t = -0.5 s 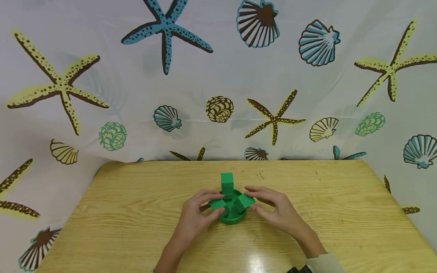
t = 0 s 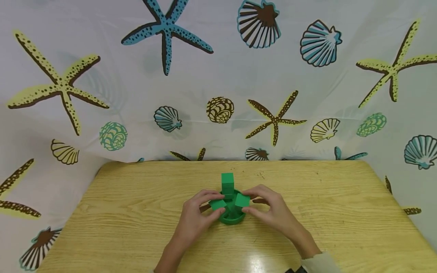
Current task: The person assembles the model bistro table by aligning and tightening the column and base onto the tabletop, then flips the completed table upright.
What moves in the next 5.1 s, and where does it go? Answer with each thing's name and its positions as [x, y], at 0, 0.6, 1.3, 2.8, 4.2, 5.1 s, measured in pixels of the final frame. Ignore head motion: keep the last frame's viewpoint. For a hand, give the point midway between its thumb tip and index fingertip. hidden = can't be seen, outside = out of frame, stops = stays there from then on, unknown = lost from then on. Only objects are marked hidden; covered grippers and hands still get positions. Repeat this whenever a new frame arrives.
green block-shaped table leg: [241, 202] [236, 201] [238, 198] [245, 201] [245, 202] [240, 186]

